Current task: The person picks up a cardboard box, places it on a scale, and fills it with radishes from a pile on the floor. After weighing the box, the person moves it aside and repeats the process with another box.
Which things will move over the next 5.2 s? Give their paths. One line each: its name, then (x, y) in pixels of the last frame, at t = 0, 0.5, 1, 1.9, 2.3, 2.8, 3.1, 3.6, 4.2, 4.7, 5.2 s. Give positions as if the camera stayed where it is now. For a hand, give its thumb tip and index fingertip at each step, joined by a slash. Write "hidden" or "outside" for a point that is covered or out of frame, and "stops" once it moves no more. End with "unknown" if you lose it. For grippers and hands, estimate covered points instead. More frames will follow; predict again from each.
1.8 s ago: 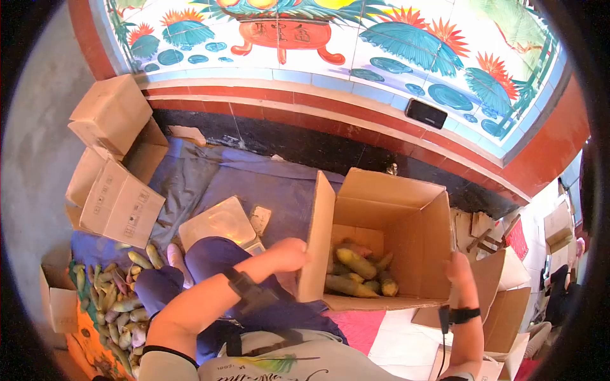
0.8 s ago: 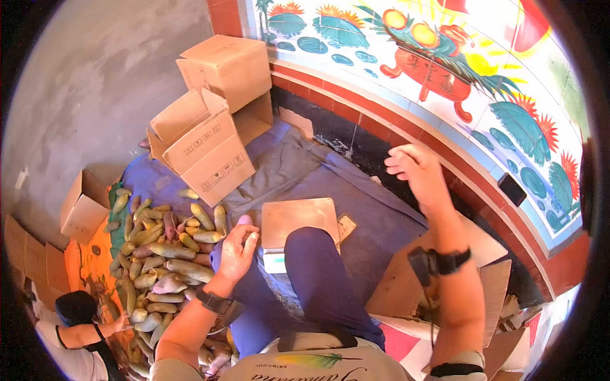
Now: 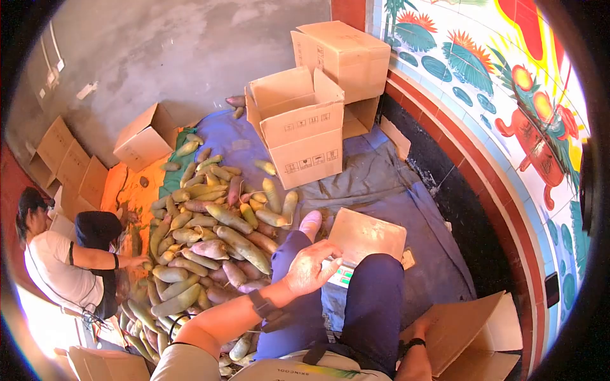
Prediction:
open cardboard box of radishes: (467, 338) (463, 355) (468, 374) stops
open cardboard box with printed symbols: hidden hidden hidden hidden outside hidden hidden hidden (367, 198) (376, 180) (386, 196)
left hand: (339, 259)/(336, 257) (350, 256)/(346, 259) (365, 257)/(355, 258) (380, 256)/(372, 258) (374, 256)/(364, 260) (374, 259)/(365, 261) (371, 260)/(364, 260) (365, 262)/(355, 260) (303, 270)/(281, 216) (328, 239)/(309, 208) (342, 239)/(318, 208)
right hand: (416, 323)/(418, 324) (414, 326)/(414, 328) (432, 357)/(432, 357) unknown

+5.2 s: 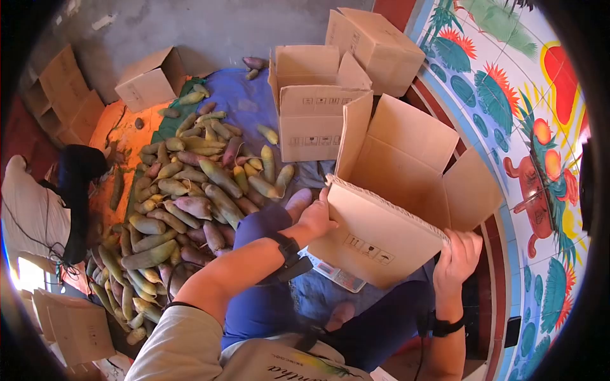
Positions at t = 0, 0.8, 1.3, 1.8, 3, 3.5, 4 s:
open cardboard box with printed symbols: (400, 195) (402, 215) (391, 227) (396, 219) (398, 214) (394, 219) (387, 217)
left hand: (337, 225)/(320, 189) (319, 231)/(315, 215) (339, 239)/(331, 200) (348, 242)/(342, 201) (290, 239)/(280, 207) (190, 275)/(180, 265) (187, 289)/(170, 281)
right hand: (445, 238)/(449, 231) (415, 286)/(420, 283) (439, 289)/(466, 274) (445, 285)/(470, 269) (441, 280)/(455, 270) (450, 282)/(470, 273) (447, 279)/(469, 271)

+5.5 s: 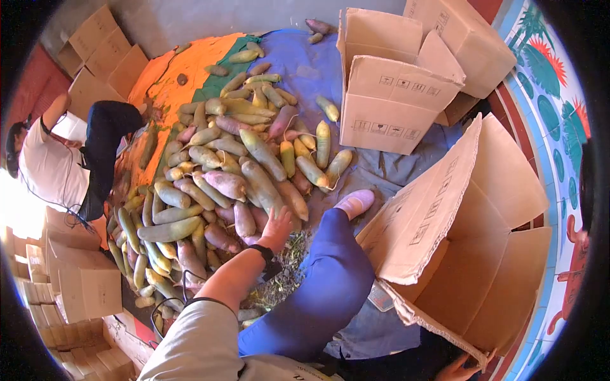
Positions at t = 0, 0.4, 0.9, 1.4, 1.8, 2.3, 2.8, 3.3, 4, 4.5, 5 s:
open cardboard box with printed symbols: (457, 243) (461, 239) (467, 251) (470, 255) (472, 257) (473, 261) (473, 267) (469, 266) (469, 266) (466, 259) (465, 256)
long green radish: (263, 188) (261, 189) (267, 208) (268, 268) (270, 266) (265, 267) (248, 237) (323, 288) (511, 368) (484, 319) hidden
left hand: (285, 231)/(291, 220) (284, 230)/(285, 222) (275, 238)/(288, 229) (269, 259)/(253, 241) (278, 271)/(270, 250) (281, 283)/(269, 257) (222, 245)/(210, 230) (147, 323)/(188, 282) (420, 336)/(455, 294) (402, 298)/(419, 273) (406, 291)/(413, 269)
right hand: (467, 349)/(491, 351) (466, 357)/(478, 353) (466, 352)/(483, 349) stops

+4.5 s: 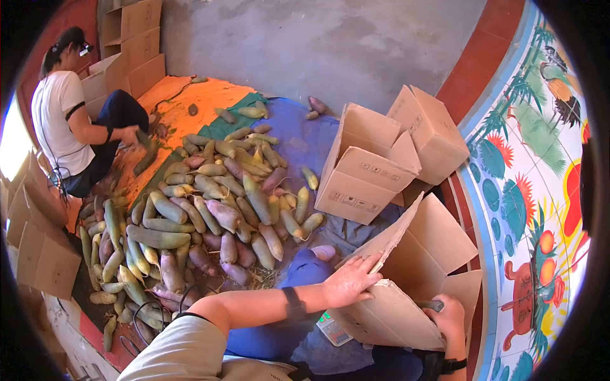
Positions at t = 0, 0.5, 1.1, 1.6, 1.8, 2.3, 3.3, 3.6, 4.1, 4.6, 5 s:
left hand: (368, 296)/(379, 276) (371, 291)/(375, 274) (365, 289)/(366, 273) (367, 292)/(371, 273) (367, 291)/(375, 267) (367, 290)/(386, 263) (367, 289)/(373, 268) (363, 285)/(369, 264) (366, 285)/(373, 266) (371, 280)/(378, 260) (364, 276)/(374, 254)
right hand: (427, 311)/(437, 302) (424, 303)/(414, 305) (432, 308)/(429, 304) (447, 348)/(467, 338) (443, 341)/(454, 334) (449, 324)/(451, 320) (452, 332)/(453, 322) (449, 334)/(450, 325) (457, 327)/(457, 319) (454, 338)/(457, 331) (452, 369)/(457, 362)

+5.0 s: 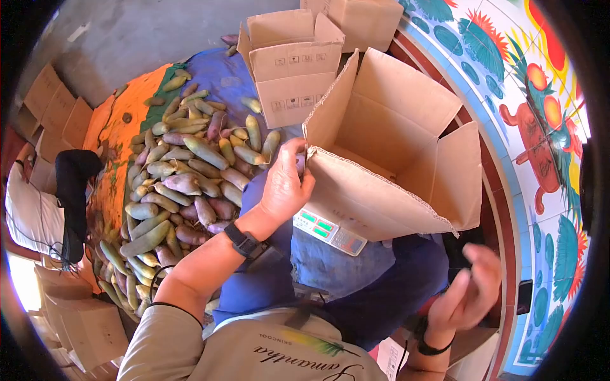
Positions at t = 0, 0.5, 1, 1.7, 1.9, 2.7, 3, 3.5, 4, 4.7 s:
thick brownish-purple radish: hidden hidden hidden (177, 260) (177, 260) (177, 260) (177, 260) (184, 258) (180, 255) (166, 202)
left hand: (306, 170)/(301, 139) (303, 169)/(300, 140) (305, 170)/(301, 141) (216, 208)/(207, 191) (190, 244)/(180, 235) (184, 267)/(171, 275) (200, 279)/(188, 273) (207, 276)/(205, 269) (203, 277)/(204, 271) (177, 207)/(163, 197)
right hand: (468, 271)/(471, 259) outside outside (419, 255)/(419, 250) (422, 250)/(424, 251) (420, 249)/(422, 251) (417, 247)/(419, 249) (416, 251)/(418, 253) (410, 250)/(413, 252) (409, 248)/(412, 251)

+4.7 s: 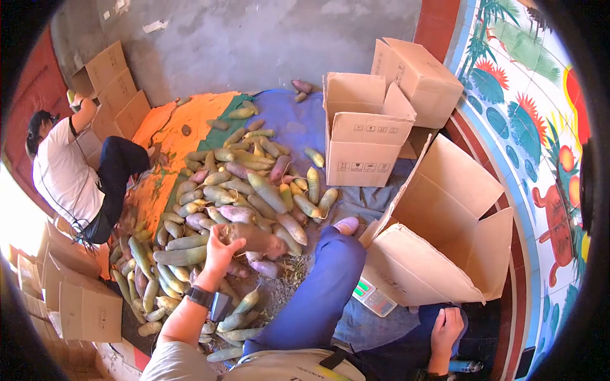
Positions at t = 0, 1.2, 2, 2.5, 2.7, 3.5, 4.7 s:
thick brownish-purple radish: (254, 239) (456, 246) (454, 262) hidden hidden hidden hidden
left hand: (244, 241)/(229, 226) (420, 266)/(417, 212) (399, 256)/(406, 235) (399, 258)/(404, 241) (399, 256)/(404, 239) (292, 238)/(283, 220) (266, 256)/(256, 260)
right hand: (442, 312)/(444, 315) (514, 279)/(511, 273) (462, 259)/(468, 260) (455, 261)/(458, 266) (465, 261)/(463, 259) (473, 306)/(487, 291) (462, 306)/(484, 299)

